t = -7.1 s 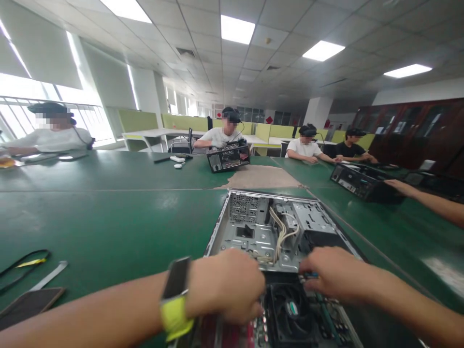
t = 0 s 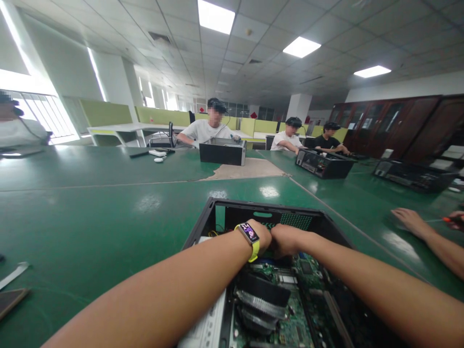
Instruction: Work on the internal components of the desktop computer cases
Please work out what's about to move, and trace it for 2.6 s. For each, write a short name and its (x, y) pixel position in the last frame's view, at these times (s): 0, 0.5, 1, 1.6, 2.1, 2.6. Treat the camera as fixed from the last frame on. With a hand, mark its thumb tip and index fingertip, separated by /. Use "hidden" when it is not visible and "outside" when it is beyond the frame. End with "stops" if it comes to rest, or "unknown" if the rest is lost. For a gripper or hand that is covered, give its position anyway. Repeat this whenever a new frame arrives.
right hand: (278, 260)/(277, 252) (281, 262)/(277, 249) (281, 263)/(278, 249) (282, 267)/(277, 250) (284, 266)/(279, 251) (287, 268)/(281, 252)

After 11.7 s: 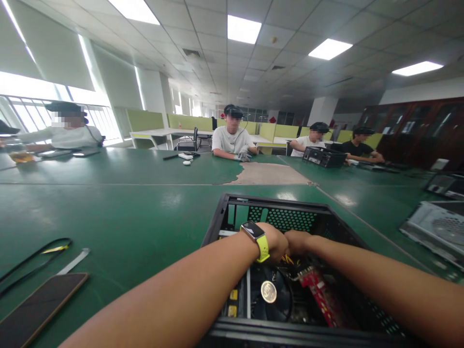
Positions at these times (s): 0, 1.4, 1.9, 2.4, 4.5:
silver-interior computer case: (439, 232) (439, 232) (439, 232) (439, 232) (354, 257)
black computer case with red card: (290, 276) (292, 198) (302, 210) (307, 291) (238, 167)
green RAM stick: hidden (296, 298) (276, 296) (386, 294) hidden
left hand: (272, 264)/(276, 267) (313, 155)/(286, 162) (320, 170)/(288, 176) outside/(301, 333) (361, 293)/(342, 253)
right hand: (284, 252)/(289, 251) outside (293, 303)/(277, 287) (373, 292)/(370, 295) outside/(379, 232)

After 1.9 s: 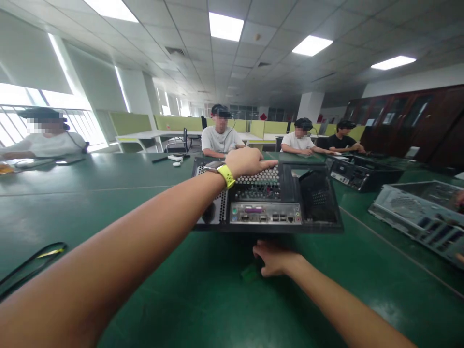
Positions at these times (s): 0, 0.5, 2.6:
silver-interior computer case: (424, 217) (424, 217) (291, 227)
black computer case with red card: (268, 198) (263, 256) (214, 165)
green RAM stick: (251, 271) (299, 244) hidden
left hand: (279, 164)/(258, 170) (290, 303)/(258, 286) (301, 253)/(297, 228)
right hand: (267, 275)/(256, 265) (308, 251)/(309, 254) (362, 205)/(321, 209)

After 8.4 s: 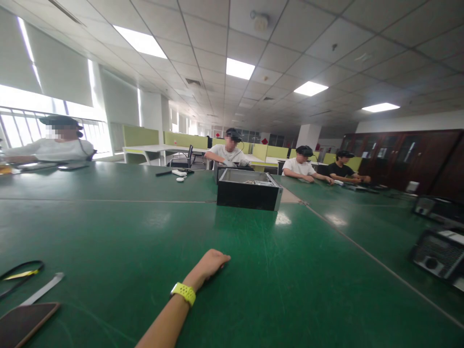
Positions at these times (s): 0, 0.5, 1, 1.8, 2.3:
black computer case with blue fan: (439, 257) (439, 257) (439, 257) (308, 281) (261, 287)
left hand: (235, 255)/(222, 268) (234, 255)/(221, 266) (228, 235)/(218, 247) (292, 321)/(282, 298) outside/(296, 334)

